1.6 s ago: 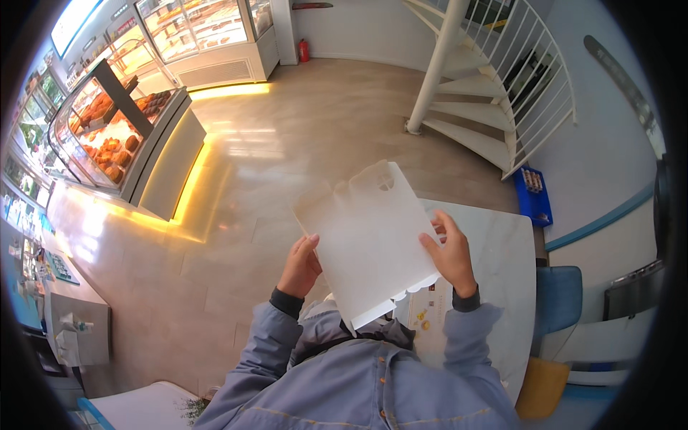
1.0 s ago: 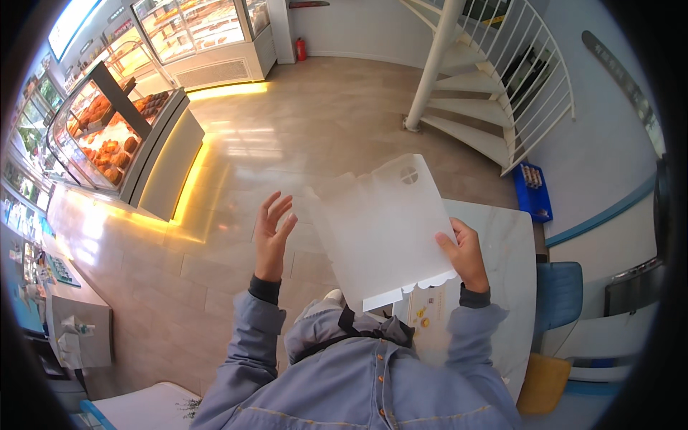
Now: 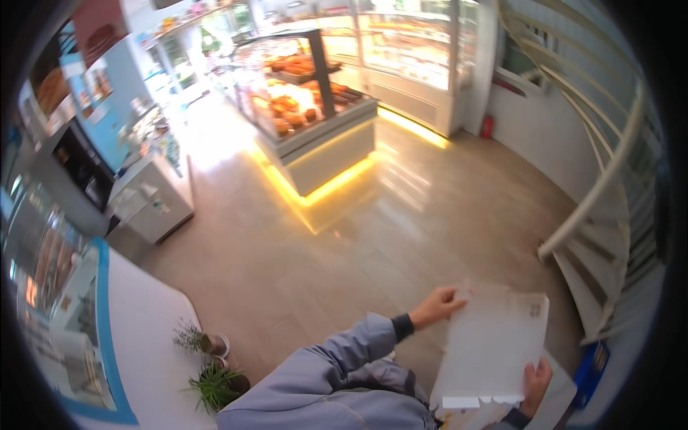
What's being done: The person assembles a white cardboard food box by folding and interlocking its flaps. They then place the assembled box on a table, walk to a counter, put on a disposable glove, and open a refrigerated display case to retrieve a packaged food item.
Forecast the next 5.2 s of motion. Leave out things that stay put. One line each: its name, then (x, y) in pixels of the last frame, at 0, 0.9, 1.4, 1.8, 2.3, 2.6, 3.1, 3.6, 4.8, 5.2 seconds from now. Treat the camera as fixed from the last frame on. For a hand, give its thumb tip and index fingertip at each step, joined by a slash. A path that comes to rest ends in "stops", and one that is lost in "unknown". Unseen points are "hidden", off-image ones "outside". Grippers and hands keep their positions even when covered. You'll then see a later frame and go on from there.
white cardboard food box: (492, 346) (482, 333) (458, 346) (480, 330) (491, 334) (498, 340) (508, 352) (461, 415) hidden hidden
left hand: (465, 302)/(472, 293) (444, 291)/(455, 283) (419, 297)/(427, 284) (428, 293)/(432, 283) (437, 304)/(438, 298) (445, 310)/(446, 305) (459, 324)/(460, 320) (444, 381)/(450, 376) (331, 317)/(331, 325) (280, 295)/(282, 305)
right hand: (529, 367)/(534, 356) (521, 347)/(521, 343) (505, 350)/(503, 340) (516, 378)/(503, 361) (474, 401)/(478, 376) (483, 414)/(473, 385) (475, 399)/(472, 391) outside (380, 328)/(383, 324) (289, 295)/(287, 292)

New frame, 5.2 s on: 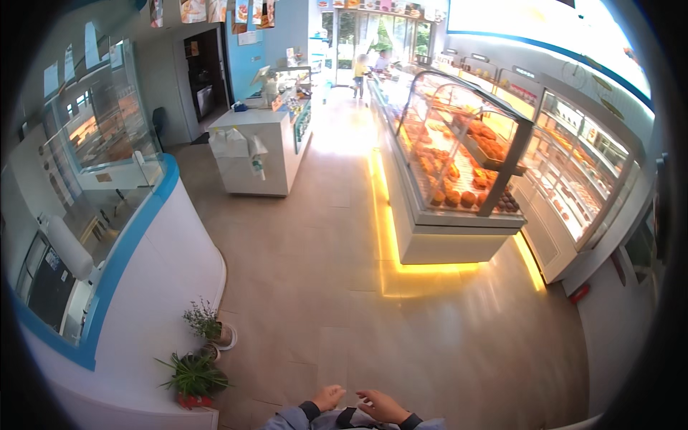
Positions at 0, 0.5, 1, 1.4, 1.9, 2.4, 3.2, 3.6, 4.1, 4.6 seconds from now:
left hand: (346, 390)/(341, 398) (349, 324)/(350, 320) (298, 260)/(292, 255) (268, 217)/(270, 217) (266, 174)/(264, 175) (262, 158)/(261, 163) (245, 139)/(240, 142) (238, 135)/(232, 139) (240, 141)/(238, 142) (232, 145)/(233, 143)
right hand: (360, 405)/(359, 397) (332, 322)/(322, 314) (284, 255)/(278, 254) (259, 209)/(257, 208) (258, 174)/(254, 174) (258, 161)/(258, 165) (244, 137)/(249, 141) (248, 134)/(249, 138) (245, 140)/(249, 146) (250, 144)/(253, 149)

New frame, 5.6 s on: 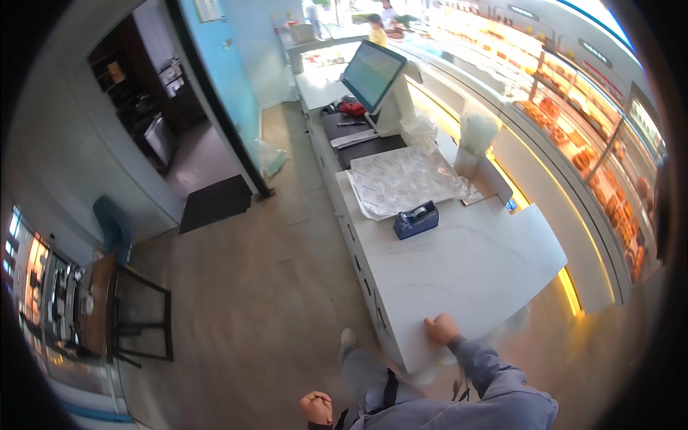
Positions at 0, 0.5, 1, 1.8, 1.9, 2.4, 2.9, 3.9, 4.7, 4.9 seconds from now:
clear disposable plastic glove: (462, 189) (458, 184) (302, 163) (268, 137) (266, 127) (269, 89) (273, 81) (267, 109) (269, 103) (271, 93)
left hand: (322, 395)/(329, 398) (287, 300)/(294, 302) (278, 214)/(281, 214) (256, 156)/(253, 159) (257, 141)/(255, 143) (285, 106)/(284, 106) (284, 90)/(283, 90) (275, 100)/(273, 101) stops
right hand: (426, 322)/(431, 337) (466, 206)/(465, 208) (302, 200)/(303, 196) (254, 161)/(256, 162) (257, 146)/(259, 148) (288, 101)/(279, 109) (288, 91)/(289, 98) (269, 117)/(268, 123) (270, 123)/(272, 128) (276, 108)/(276, 111)

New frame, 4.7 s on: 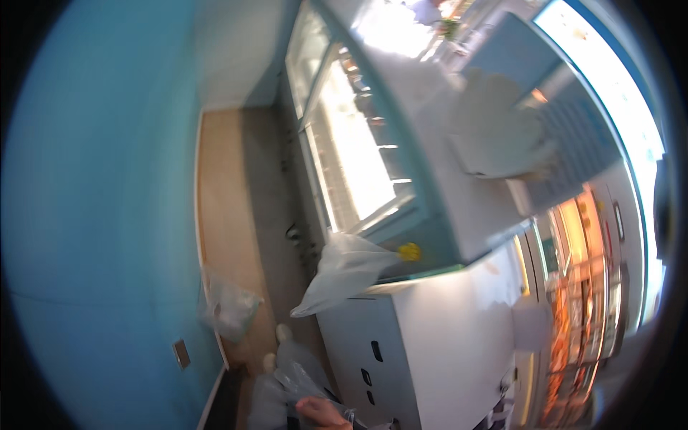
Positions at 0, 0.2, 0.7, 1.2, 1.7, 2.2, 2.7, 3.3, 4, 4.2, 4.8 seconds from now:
clear disposable plastic glove: (301, 387) (325, 394) (400, 402) (453, 407) (456, 425) (470, 408) (479, 410) (492, 390) (480, 393) (481, 397) (483, 409)
left hand: outside outside/(348, 429) (392, 429)/(386, 426) outside outside (456, 427)/(465, 421) outside (469, 419)/(480, 419) (466, 421)/(474, 422) (463, 414)/(471, 416) (469, 410)/(475, 409)
right hand: (299, 407)/(296, 397) (333, 413)/(323, 402) (382, 422)/(375, 411) outside/(445, 420) outside/(471, 421) (469, 425)/(475, 415) (466, 422)/(469, 412) (472, 424)/(476, 410) (467, 423)/(474, 425) (469, 424)/(475, 426) (478, 426)/outside

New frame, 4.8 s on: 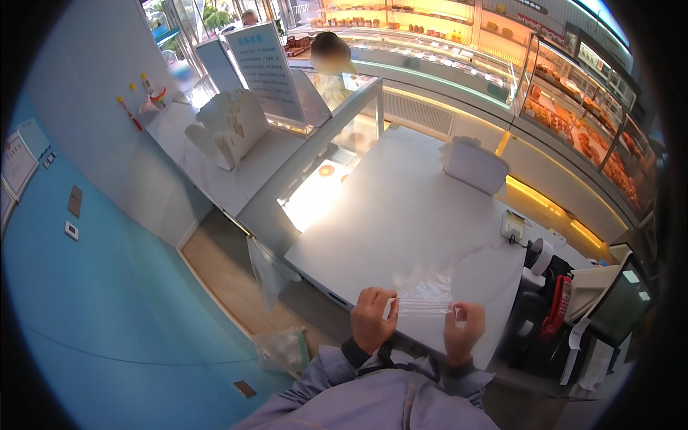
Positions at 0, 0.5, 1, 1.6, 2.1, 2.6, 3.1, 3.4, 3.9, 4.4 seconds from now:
clear disposable plastic glove: (423, 290) (409, 314) (423, 302) (424, 304) (450, 310) (490, 315) (484, 316) (485, 322) (469, 307) (469, 319)
left hand: (395, 299)/(393, 296) (391, 312)/(379, 327) (412, 323)/(392, 331) (422, 329)/(410, 333) (425, 334)/(403, 338) (390, 347)/(374, 350) (340, 358)/(337, 357) (343, 353)/(348, 350) (340, 330)/(333, 331) (445, 345)/(439, 345)
right hand: (453, 308)/(457, 311) (432, 317)/(438, 324) (434, 320)/(440, 333) (441, 320)/(449, 322) (481, 312)/(484, 313) (522, 332)/(519, 334) (506, 334)/(506, 334) (500, 339)/(502, 336) (489, 330)/(489, 332) (477, 346)/(478, 343)

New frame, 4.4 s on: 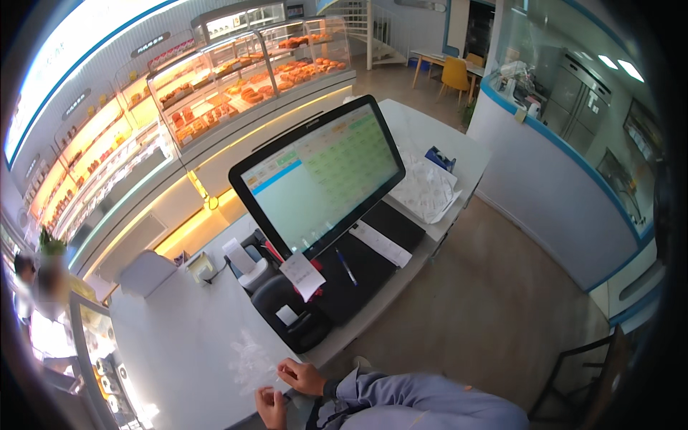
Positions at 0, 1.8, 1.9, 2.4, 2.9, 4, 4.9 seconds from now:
clear disposable plastic glove: (254, 363) (204, 429) (200, 428) (186, 420) (211, 415) (276, 428) outside
left hand: (275, 390)/(274, 392) outside outside outside outside (233, 415)/(232, 410) (212, 404)/(214, 401)
right hand: (280, 371)/(281, 366) outside/(230, 413) (233, 426)/(228, 418) (226, 420)/(229, 419) (245, 410)/(251, 409) (299, 414)/(292, 403) (289, 417)/(277, 407)

